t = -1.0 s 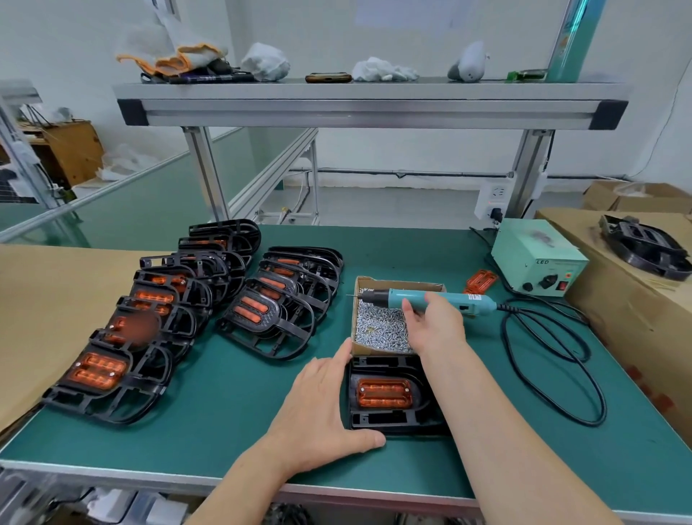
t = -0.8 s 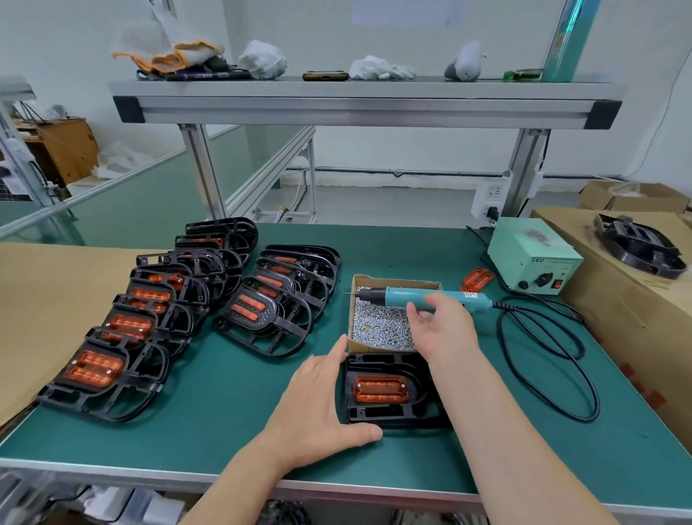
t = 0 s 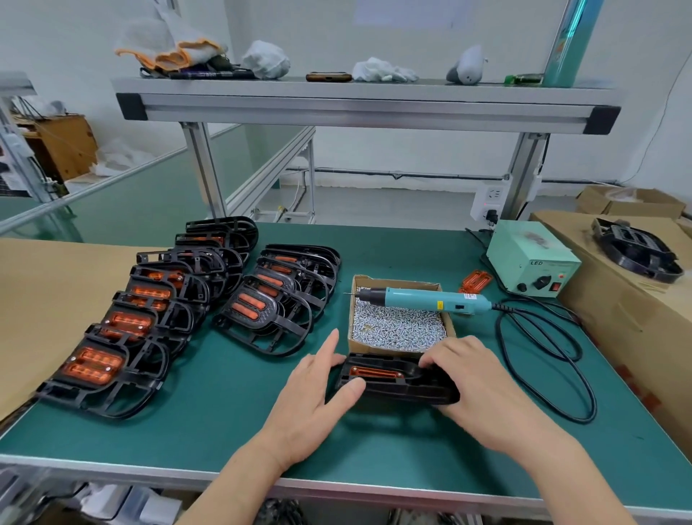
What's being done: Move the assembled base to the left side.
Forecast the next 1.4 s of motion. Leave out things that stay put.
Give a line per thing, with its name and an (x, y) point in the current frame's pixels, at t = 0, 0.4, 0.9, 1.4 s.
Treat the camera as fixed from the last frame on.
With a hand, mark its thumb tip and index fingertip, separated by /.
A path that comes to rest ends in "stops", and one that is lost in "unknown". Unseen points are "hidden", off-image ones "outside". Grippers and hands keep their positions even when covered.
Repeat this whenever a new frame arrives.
black pedal base with orange reflector: (397, 380) (396, 325) (285, 312) (253, 324)
left hand: (357, 381)/(336, 326) (322, 358)/(329, 358) (319, 364)/(314, 347) (299, 366)/(302, 357)
right hand: (425, 388)/(415, 364) (425, 322)/(437, 330) (313, 305)/(316, 302) (289, 326)/(296, 317)

